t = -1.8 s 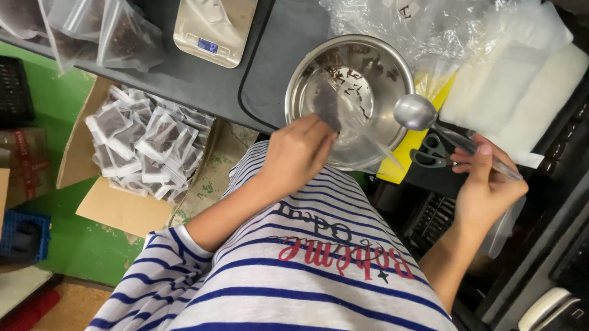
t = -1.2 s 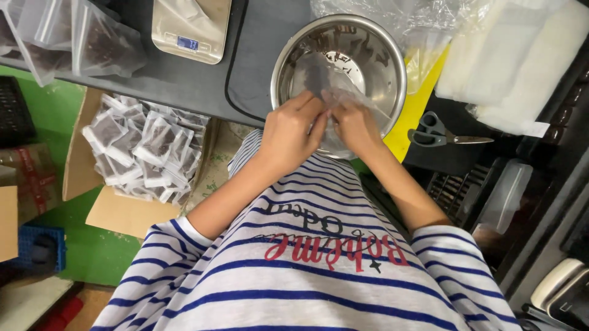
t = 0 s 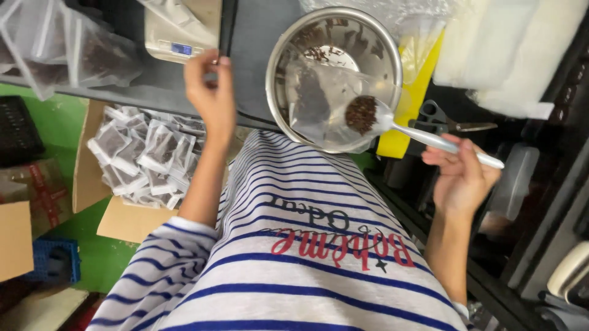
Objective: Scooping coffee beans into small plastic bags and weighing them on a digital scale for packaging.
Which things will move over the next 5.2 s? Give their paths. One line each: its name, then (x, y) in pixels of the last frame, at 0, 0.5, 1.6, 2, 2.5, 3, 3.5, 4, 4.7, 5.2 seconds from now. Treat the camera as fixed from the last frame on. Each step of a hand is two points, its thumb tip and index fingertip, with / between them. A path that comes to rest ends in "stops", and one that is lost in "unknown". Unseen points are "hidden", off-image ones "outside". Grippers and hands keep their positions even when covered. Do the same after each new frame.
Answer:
metal spoon: (419, 136) (466, 128) (475, 124) (445, 151) (435, 135) (421, 126) (435, 87) (398, 82) (479, 140) (434, 141)
small frosted zip pouch: (179, 18) outside (173, 8) (174, 8) (174, 8) (174, 8) outside (295, 49) (209, 7) outside
left hand: (223, 61)/(218, 54) outside (196, 23)/outside (192, 3)/outside (160, 81)/(123, 82) (158, 60)/(118, 59) (254, 11)/outside (323, 98)/outside (251, 26)/outside outside
right hand: (463, 143)/(449, 143) (534, 148)/(510, 142) (534, 184)/(513, 153) (500, 181)/(482, 168) (481, 147)/(458, 147) (464, 132)/(441, 141) (489, 140)/(479, 116) (453, 95)/(426, 86) (547, 164)/(522, 162) (472, 171)/(446, 163)

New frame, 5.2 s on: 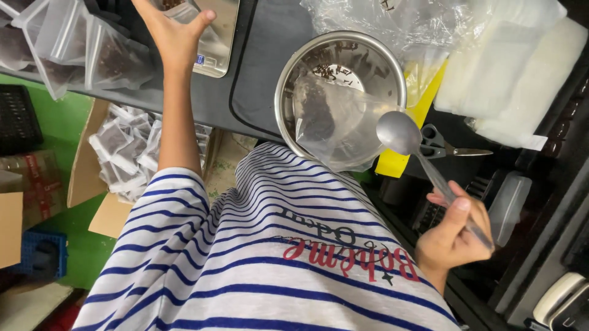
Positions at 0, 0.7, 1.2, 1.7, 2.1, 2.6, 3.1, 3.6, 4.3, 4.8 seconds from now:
metal spoon: (431, 170) (402, 153) (363, 138) (387, 137) (414, 131) (457, 159) (409, 157) (376, 135) (359, 125) (382, 137)
small frosted zip pouch: (184, 14) (184, 15) (180, 12) (288, 72) (306, 81) (240, 29) (183, 6) (182, 3) (182, 3) outside
left hand: (211, 14)/outside (187, 61)/(90, 27) (207, 16)/outside (312, 114)/(290, 28) (327, 112)/(301, 33) (273, 54)/outside (206, 2)/outside (183, 36)/(78, 14) (200, 2)/outside outside
right hand: (465, 202)/(441, 192) (428, 163)/(406, 170) (381, 150)/(377, 141) (421, 187)/(417, 164) (475, 149)/(453, 139) (522, 194)/(511, 188) (434, 183)/(418, 179) (397, 147)/(382, 154) (373, 144)/(373, 133) (407, 151)/(403, 141)

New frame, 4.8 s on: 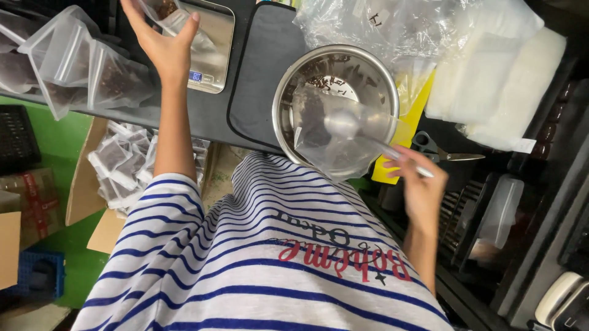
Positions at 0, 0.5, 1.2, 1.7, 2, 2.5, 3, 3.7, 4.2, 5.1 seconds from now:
metal spoon: (375, 143) (340, 128) stops
small frosted zip pouch: (173, 18) (298, 126) (286, 131) (296, 165) (308, 179) (252, 153) (103, 38) (113, 3) stops
small frosted zip pouch: hidden hidden hidden hidden hidden hidden hidden (492, 66) (493, 57) (399, 93)
left hand: (193, 12)/outside (312, 164)/(304, 78) (293, 152)/(283, 105) (300, 161)/(299, 160) (299, 183)/(303, 177) (232, 136)/(232, 145) (111, 25)/(115, 23) (186, 41)/(132, 18) (268, 66)/(271, 49) (371, 97)/(372, 106)
right hand: (400, 156)/(396, 146) (353, 159)/(378, 90) (291, 151)/(302, 114) (308, 159)/(311, 159) (325, 167)/(328, 170) (360, 164)/(377, 128) (477, 143)/(473, 139) (472, 91)/(491, 87) (468, 78)/(468, 80) (425, 85)/(428, 61)

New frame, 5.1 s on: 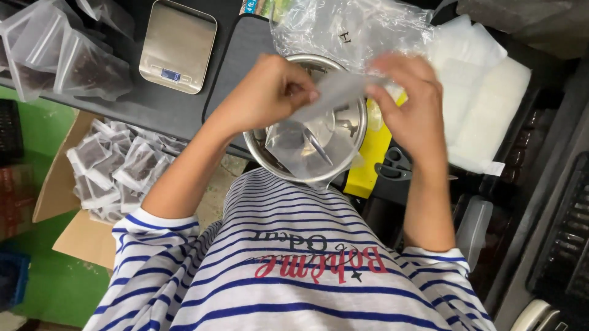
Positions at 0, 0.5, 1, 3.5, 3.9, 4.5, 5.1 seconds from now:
small frosted zip pouch: (339, 92) (288, 67) (267, 48) (318, 79) (317, 74) (308, 84) (298, 85)
left hand: (316, 96)/(317, 105) (320, 109)/(312, 111) (278, 78)/(269, 90) unknown
right hand: (365, 87)/(369, 66) (292, 119)/(303, 107) (317, 80)/(315, 106) (321, 119)/(340, 115) (322, 116)/(335, 112) (315, 119)/(330, 111) (308, 121)/(330, 104)

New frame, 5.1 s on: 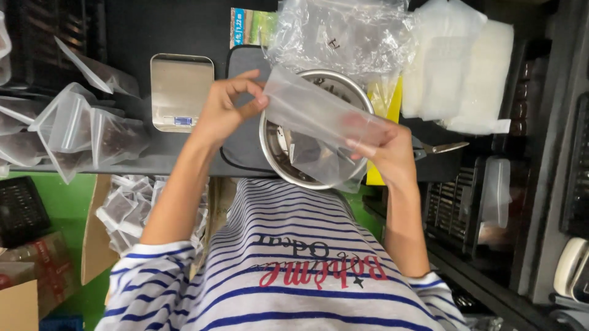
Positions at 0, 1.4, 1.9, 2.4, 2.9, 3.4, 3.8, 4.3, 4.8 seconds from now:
metal spoon: hidden (379, 141) (388, 129) stops
large clear labeled plastic bag: (324, 161) (324, 161) (342, 144) (303, 125) (283, 114) (286, 117) (376, 131) (383, 70) (373, 64)
small frosted zip pouch: (322, 112) (328, 209) (297, 158) (226, 145) (208, 133) (207, 128) (189, 156) (118, 182) (256, 139)
left hand: (271, 102)/(267, 101) (363, 242)/(351, 208) (300, 160)/(301, 131) (223, 116)/(230, 124) (208, 107)/(218, 105) (209, 100)/(218, 99) (130, 162)/(243, 71) (173, 121)/(180, 54) (246, 177)/(246, 72)
right hand: (337, 140)/(352, 119) (385, 162)/(393, 155) (374, 161)/(389, 139) (362, 141)/(366, 132) (343, 128)/(348, 117) (351, 125)/(349, 119) (487, 185)/(543, 122) (375, 129)/(380, 119) (382, 137)/(379, 94)

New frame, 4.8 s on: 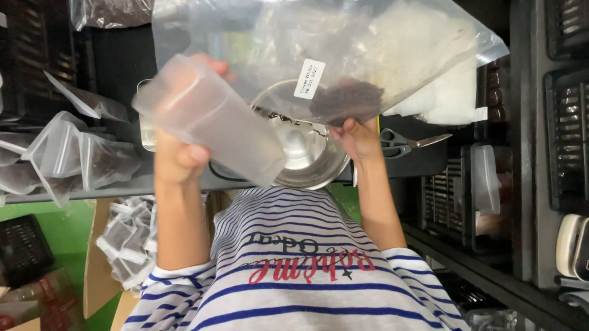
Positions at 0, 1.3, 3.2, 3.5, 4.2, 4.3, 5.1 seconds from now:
large clear labeled plastic bag: (331, 55) (396, 73) hidden (422, 85) (425, 108) (418, 111) (376, 117)
small frosted zip pouch: (212, 120) (269, 105) (310, 114) (294, 116) (311, 137) stops
left hand: (202, 152)/(198, 62) (288, 140)/(249, 59) (320, 147)/(302, 74) (309, 143)/(292, 91) (300, 133)/(289, 90) (309, 124)/(305, 79) (310, 122)/(310, 118)
right hand: (348, 122)/(343, 83) (521, 112)/(517, 68) unknown

